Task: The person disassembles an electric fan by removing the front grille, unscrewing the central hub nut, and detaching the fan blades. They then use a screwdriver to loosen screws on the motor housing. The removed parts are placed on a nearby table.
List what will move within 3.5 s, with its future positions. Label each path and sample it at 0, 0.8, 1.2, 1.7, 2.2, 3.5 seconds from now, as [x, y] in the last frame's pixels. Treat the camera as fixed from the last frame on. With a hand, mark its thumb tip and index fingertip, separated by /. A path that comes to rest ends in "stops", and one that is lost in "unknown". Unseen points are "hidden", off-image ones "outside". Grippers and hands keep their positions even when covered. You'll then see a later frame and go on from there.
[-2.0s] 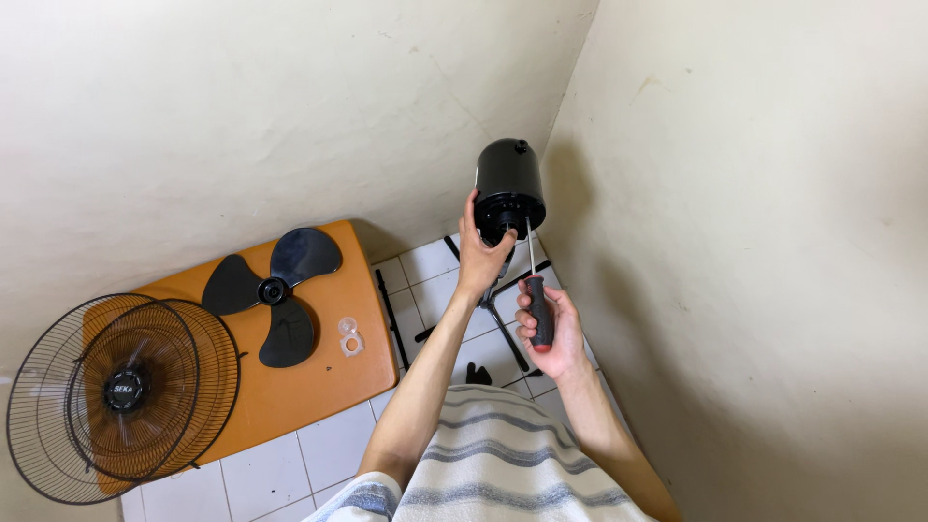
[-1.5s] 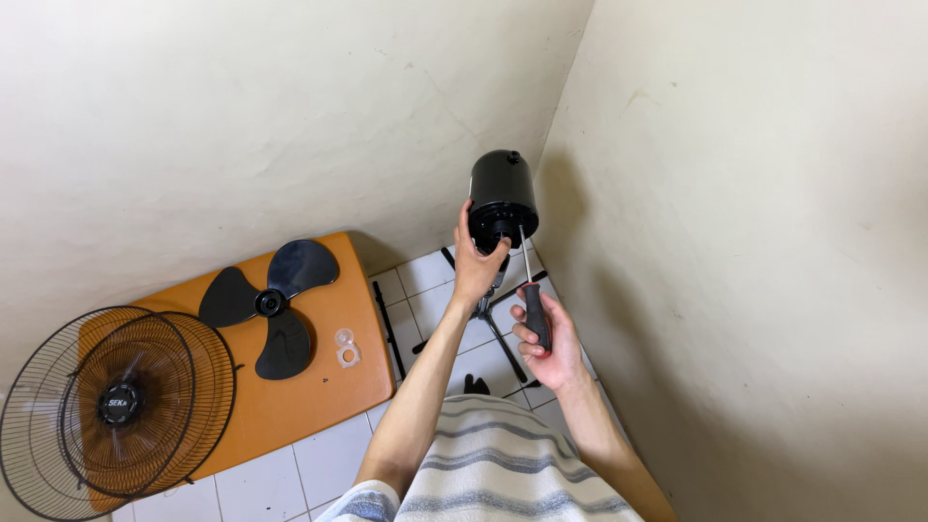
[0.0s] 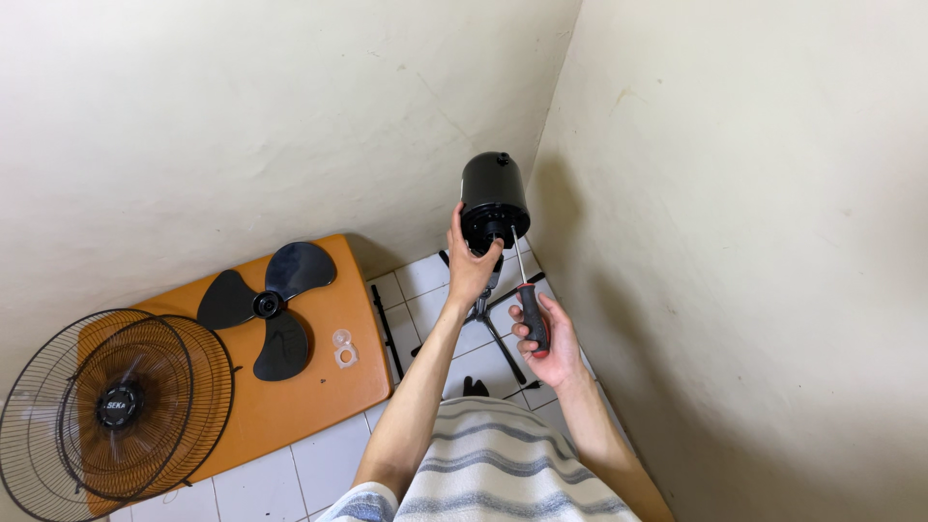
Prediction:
red and black screwdriver: [526, 294] [528, 296] [530, 296] [532, 299] [529, 299] [511, 320]
small metal screw: [513, 229] [516, 230] [514, 232] [517, 234] [515, 232] [467, 253]
left hand: [499, 242]/[459, 201] [501, 243]/[460, 202] [501, 245]/[460, 204] [502, 246]/[463, 204] [500, 244]/[460, 202] [463, 254]/[469, 245]
right hand: [538, 296]/[520, 297] [538, 299]/[528, 306] [542, 298]/[529, 301] [543, 300]/[532, 302] [542, 301]/[533, 305] [527, 320]/[513, 315]

